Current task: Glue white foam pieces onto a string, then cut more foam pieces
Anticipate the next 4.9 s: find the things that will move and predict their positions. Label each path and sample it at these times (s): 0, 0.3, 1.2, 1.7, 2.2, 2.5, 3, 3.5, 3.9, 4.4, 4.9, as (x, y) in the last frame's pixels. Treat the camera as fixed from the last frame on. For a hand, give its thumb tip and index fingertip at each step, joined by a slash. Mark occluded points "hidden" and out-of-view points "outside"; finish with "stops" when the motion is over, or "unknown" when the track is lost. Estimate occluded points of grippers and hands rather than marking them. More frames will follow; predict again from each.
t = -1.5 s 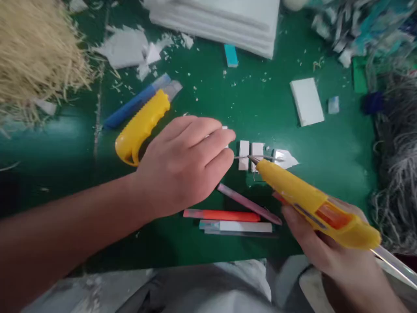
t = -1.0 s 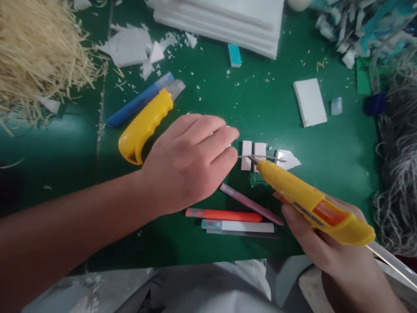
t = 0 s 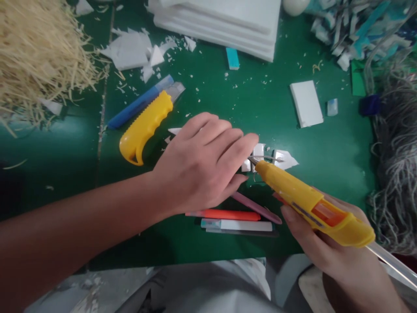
yellow hot glue gun: (311, 203) (308, 202) (309, 203) (308, 201) (305, 199) (303, 199) (303, 199) (303, 200) (308, 202) (340, 218) (370, 205)
gray string: (259, 156) (260, 157) (259, 157) (245, 156) (244, 156) (244, 156) (256, 156) (256, 157) (255, 157) (248, 156) (249, 157)
white foam rectangle: (246, 163) (247, 165) (242, 163) (241, 156) (241, 155) (241, 155) (242, 162) (242, 164) (242, 164) (241, 162) (241, 161)
left hand: (243, 169)/(254, 142) (242, 163)/(262, 133) (238, 160)/(253, 142) (230, 162)/(234, 155) (232, 163)/(229, 158) (231, 163)/(226, 161) (235, 160)/(253, 145) (238, 160)/(254, 144) (237, 162)/(254, 142) (236, 161)/(249, 147) (238, 164)/(249, 146)
right hand: (282, 206)/(287, 219) (278, 203)/(287, 219) (278, 204)/(280, 213) (277, 203)/(286, 216) (275, 203)/(284, 214) (273, 202)/(282, 213) (273, 203)/(282, 211) (274, 202)/(281, 213) (277, 204)/(283, 217) (289, 220)/(309, 243) (313, 206)/(301, 202)

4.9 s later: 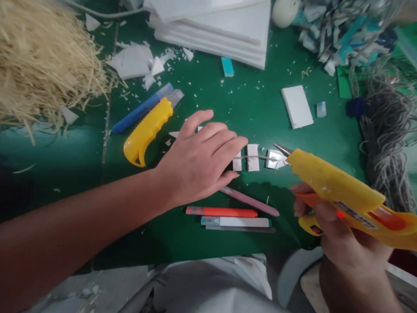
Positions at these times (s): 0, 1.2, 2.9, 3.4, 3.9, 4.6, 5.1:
yellow hot glue gun: (352, 197) (307, 169) (289, 189) hidden hidden (283, 189) (283, 189)
gray string: (244, 157) (230, 157) (226, 157) (215, 157) (215, 157) (216, 162) (216, 163)
wider white foam rectangle: hidden hidden (205, 143) (205, 143) (203, 147) (198, 151) (198, 151)
left hand: (234, 164)/(244, 147) (230, 155)/(224, 146) (210, 160)/(216, 151) (190, 166)/(205, 134) (208, 158)/(221, 132) (184, 163)/(178, 165) (159, 175)/(149, 195)
right hand: (303, 200)/(293, 197) (277, 175)/(278, 187) (258, 197)/(273, 212) unknown

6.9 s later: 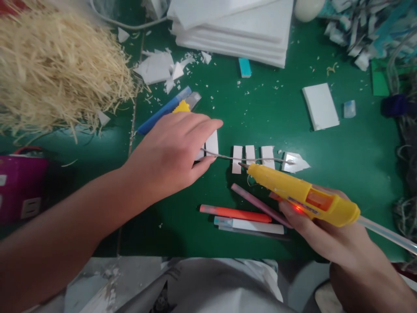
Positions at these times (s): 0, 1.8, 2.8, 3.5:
yellow hot glue gun: (303, 195) (306, 195) (307, 192) (292, 189)
white foam rectangle: (237, 160) (225, 160) stops
left hand: (213, 151)/(220, 126) (223, 168)/(232, 150) (224, 170)/(231, 144) (211, 160)/(211, 159)
right hand: (277, 199)/(298, 219) (276, 201)/(294, 221) (277, 199)/(281, 213) (263, 197)/(249, 189)

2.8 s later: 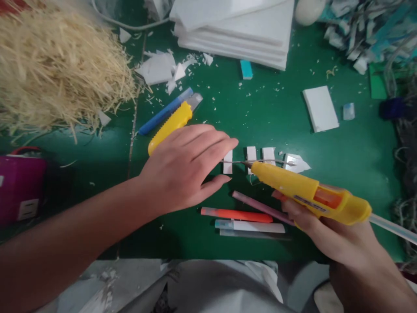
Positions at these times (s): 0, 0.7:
yellow hot glue gun: (309, 193) (295, 190)
left hand: (226, 171)/(234, 145) (213, 161)/(213, 160)
right hand: (279, 200)/(284, 215) (266, 198)/(252, 190)

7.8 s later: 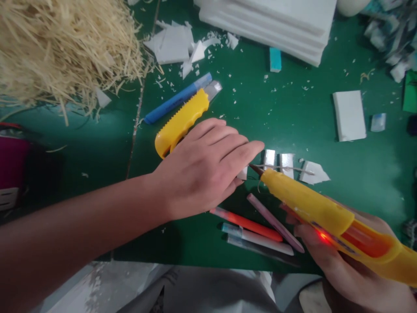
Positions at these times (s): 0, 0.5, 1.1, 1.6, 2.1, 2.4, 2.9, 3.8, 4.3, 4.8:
yellow hot glue gun: (339, 224) (375, 213) (400, 223) (383, 229) (354, 218) (348, 216) (341, 216) (324, 247) (329, 253) (325, 250)
gray string: (262, 166) (248, 166) (248, 166) (248, 166) (248, 166) (248, 166) (245, 164) hidden hidden (286, 166)
pointed white foam piece: (314, 173) (314, 173) (314, 173) (314, 173) (314, 173) (314, 173) (314, 173) (330, 180) (334, 180) (338, 179)
white foam rectangle: (242, 173) (243, 163) stops
wider white foam rectangle: hidden (219, 150) (219, 150) (221, 155) (222, 167) stops
notched white foam tail piece: hidden (199, 154) (199, 154) (200, 156) (201, 159) (201, 160) (189, 158) hidden hidden hidden
pink pen: (276, 223) (276, 223) (301, 253) (277, 236) stops
orange marker: (246, 224) (246, 224) (219, 210) (245, 226) stops
white marker with teal cap: (257, 239) (257, 239) (293, 270) (260, 248) stops
translucent gray pen: (263, 252) (263, 252) (296, 279) (264, 258) stops
left hand: (241, 169)/(260, 149) (271, 251)/(268, 222) (280, 268)/(283, 245) (225, 163)/(235, 131) (214, 167)/(221, 137) (209, 159)/(204, 141) (198, 155)/(191, 139) (325, 169)/(324, 159) (308, 178)/(333, 185) (354, 158)/(376, 155)
right hand: (295, 215)/(293, 224) (331, 227)/(306, 223) (352, 229)/(323, 216) (323, 228)/(306, 230) (301, 216)/(304, 231) (300, 215)/(307, 234) (296, 217)/(312, 236) (299, 247)/(299, 252) (306, 250)/(306, 254) (305, 248)/(302, 251)

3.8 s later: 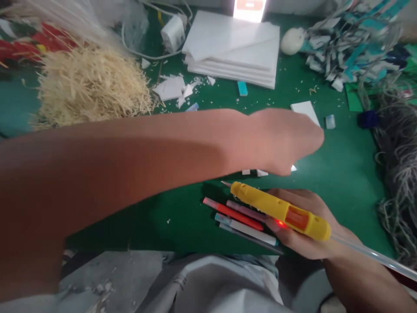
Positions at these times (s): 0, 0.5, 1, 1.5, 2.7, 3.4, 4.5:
yellow hot glue gun: (280, 211) (284, 215) (281, 213) (279, 212) (278, 199) stops
gray string: hidden hidden (267, 163) (247, 163) (242, 162) stops
pointed white foam piece: (293, 168) (298, 167) (302, 167) (297, 164) stops
wider white foam rectangle: (209, 166) (209, 166) (209, 166) (215, 165) (223, 164) stops
left hand: (285, 159)/(286, 152) (279, 169)/(299, 173) (307, 149)/(324, 145) (201, 171)/(225, 146) (197, 166)/(210, 148) (177, 163)/(170, 170) (180, 161)/(179, 166)
right hand: (266, 216)/(263, 217) (272, 218)/(266, 216) (271, 216)/(264, 215) (264, 218)/(263, 216) (259, 207)/(268, 212) (260, 206)/(269, 210) (259, 203)/(265, 207)

